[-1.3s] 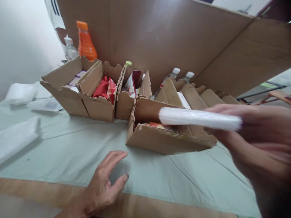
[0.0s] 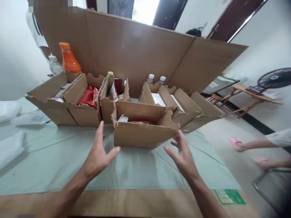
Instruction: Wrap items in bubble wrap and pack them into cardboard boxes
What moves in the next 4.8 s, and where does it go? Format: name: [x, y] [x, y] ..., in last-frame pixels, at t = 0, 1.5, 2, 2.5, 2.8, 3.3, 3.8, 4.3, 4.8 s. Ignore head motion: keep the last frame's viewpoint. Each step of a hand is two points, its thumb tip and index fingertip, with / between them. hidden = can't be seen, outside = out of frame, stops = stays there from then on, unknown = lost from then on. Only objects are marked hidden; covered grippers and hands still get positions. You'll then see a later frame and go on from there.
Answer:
cardboard box with orange snack packet: [143, 127] [151, 141] [150, 137] [146, 135] [143, 129] [137, 107] stops
cardboard box with white and red packet: [114, 97] [114, 97] [114, 97] [114, 97] [114, 97] [114, 97] [114, 97] [114, 97] [113, 104]
left hand: [117, 145]/[103, 122] [123, 148]/[122, 135] [123, 148]/[117, 129] [130, 158]/[128, 135] [126, 147]/[126, 133] [124, 144]/[120, 132] [124, 148]/[121, 133] [123, 148]/[124, 136] [113, 144]/[116, 138]
right hand: [165, 143]/[173, 127] [171, 166]/[168, 138] [154, 163]/[166, 145] [149, 167]/[160, 153] [145, 152]/[153, 149] [140, 123]/[145, 126] [130, 130]/[131, 120] [130, 130]/[128, 127] [117, 107]/[114, 106]

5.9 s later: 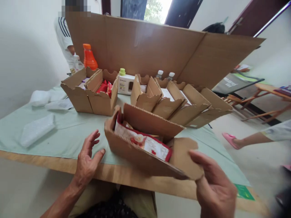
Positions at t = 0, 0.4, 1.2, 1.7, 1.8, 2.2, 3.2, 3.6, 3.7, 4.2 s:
cardboard box with white and red packet: [148, 144] [152, 146] [146, 123] [149, 122] [149, 121] [147, 120] [153, 117] [154, 117] [154, 117] [149, 117]
bubble wrap sheet: [38, 130] [38, 130] [38, 130] [38, 130] [38, 130] [38, 130] [38, 130] [38, 130] [38, 130] [72, 129]
left hand: [102, 147]/[97, 132] [122, 161]/[124, 145] [125, 133]/[124, 128] [124, 133]/[125, 126] [124, 133]/[125, 124] [124, 132]/[126, 122] [129, 134]/[127, 121] [90, 134]/[88, 123] [66, 135]/[61, 124] [55, 135]/[63, 131]
right hand: [190, 168]/[188, 154] [164, 167]/[167, 157] [184, 118]/[184, 111] [156, 89]/[162, 90] [154, 90]/[158, 92] [152, 89]/[155, 92] unknown

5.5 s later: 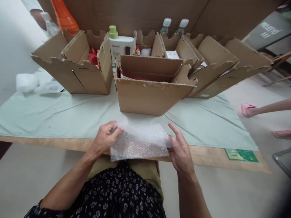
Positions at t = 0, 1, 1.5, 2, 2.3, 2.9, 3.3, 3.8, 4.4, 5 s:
bubble wrap sheet: [139, 141] [131, 140] [130, 139] [138, 152] [134, 136] [134, 137] [138, 137] [137, 134] [133, 141] [130, 145]
left hand: [120, 127]/[122, 130] [123, 135]/[126, 124] [98, 154]/[111, 143] [105, 135]/[106, 137] [115, 121]/[115, 113] [112, 162]/[120, 141] [111, 150]/[120, 145] [117, 132]/[113, 135] [110, 128]/[110, 124] [117, 140]/[125, 133]
right hand: [168, 134]/[167, 123] [138, 138]/[137, 127] [158, 162]/[147, 150] [170, 134]/[167, 135] [158, 121]/[160, 118] [163, 163]/[154, 149] [159, 158]/[152, 155] [155, 132]/[157, 129] [151, 146]/[154, 131] [140, 164]/[134, 154]

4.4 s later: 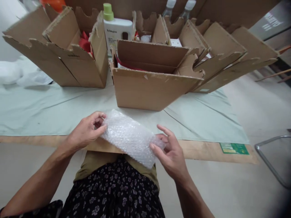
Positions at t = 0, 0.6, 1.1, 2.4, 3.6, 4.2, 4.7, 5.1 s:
cardboard box with white and red packet: [150, 76] [150, 76] [150, 76] [150, 76] [150, 76] [157, 77] [155, 78] [155, 78]
bubble wrap sheet: [131, 137] [128, 142] [128, 136] [123, 128] hidden [137, 73] [139, 73] [140, 71]
left hand: [106, 125]/[107, 121] [115, 138]/[124, 130] [118, 153]/[124, 146] [117, 128]/[117, 119] [124, 101]/[129, 70] [138, 81]/[139, 78] [137, 78]/[137, 78] [137, 78]/[138, 77]
right hand: [151, 143]/[153, 127] [138, 161]/[132, 151] [146, 161]/[150, 141] [131, 136]/[126, 129] [252, 87]/[259, 63] [142, 73]/[136, 75] [147, 76]/[145, 76] [149, 72]/[149, 76]

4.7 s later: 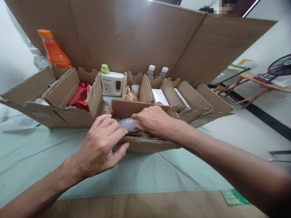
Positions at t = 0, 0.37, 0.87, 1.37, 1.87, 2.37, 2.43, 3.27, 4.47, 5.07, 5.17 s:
cardboard box with white and red packet: [143, 131] [143, 131] [140, 133] [97, 180] [115, 172] [78, 155] [79, 153] [78, 151] [105, 103] stops
bubble wrap sheet: [129, 125] [129, 123] [104, 93] stops
left hand: [126, 138]/[127, 137] [127, 138]/[127, 135] [116, 147]/[106, 121] [75, 210]/[74, 177] outside/[77, 174] [94, 214]/[61, 188] [97, 211]/[65, 187] [106, 202]/[82, 182] [121, 146]/[117, 129] [105, 185]/[111, 173] [97, 168]/[102, 157]
right hand: [136, 124]/[135, 123] [138, 121]/[138, 123] [179, 148]/[180, 132] outside/[150, 169] [156, 199]/[157, 160] [115, 128]/[123, 110] [115, 125]/[122, 108] [111, 124]/[113, 106] [124, 127]/[119, 126] [113, 145]/[109, 144] [109, 160]/[105, 158]

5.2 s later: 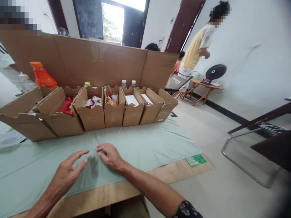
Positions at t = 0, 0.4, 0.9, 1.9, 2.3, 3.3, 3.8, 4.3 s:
cardboard box with red snack bags: [61, 113] [61, 113] [61, 113] [61, 113] [51, 110] [104, 143] [102, 141] [98, 151]
left hand: [89, 159]/[92, 153] [99, 165]/[103, 153] [110, 157]/[111, 144] [105, 174]/[106, 154] [106, 174]/[106, 154] [63, 186]/[63, 177] [82, 166]/[79, 157] [79, 178]/[72, 183]
right hand: [98, 155]/[95, 154] [99, 187]/[93, 185] [111, 153]/[112, 141] [74, 129]/[70, 116] [74, 117]/[72, 116] [143, 136]/[141, 129] [124, 159]/[125, 153] [128, 166]/[127, 159]

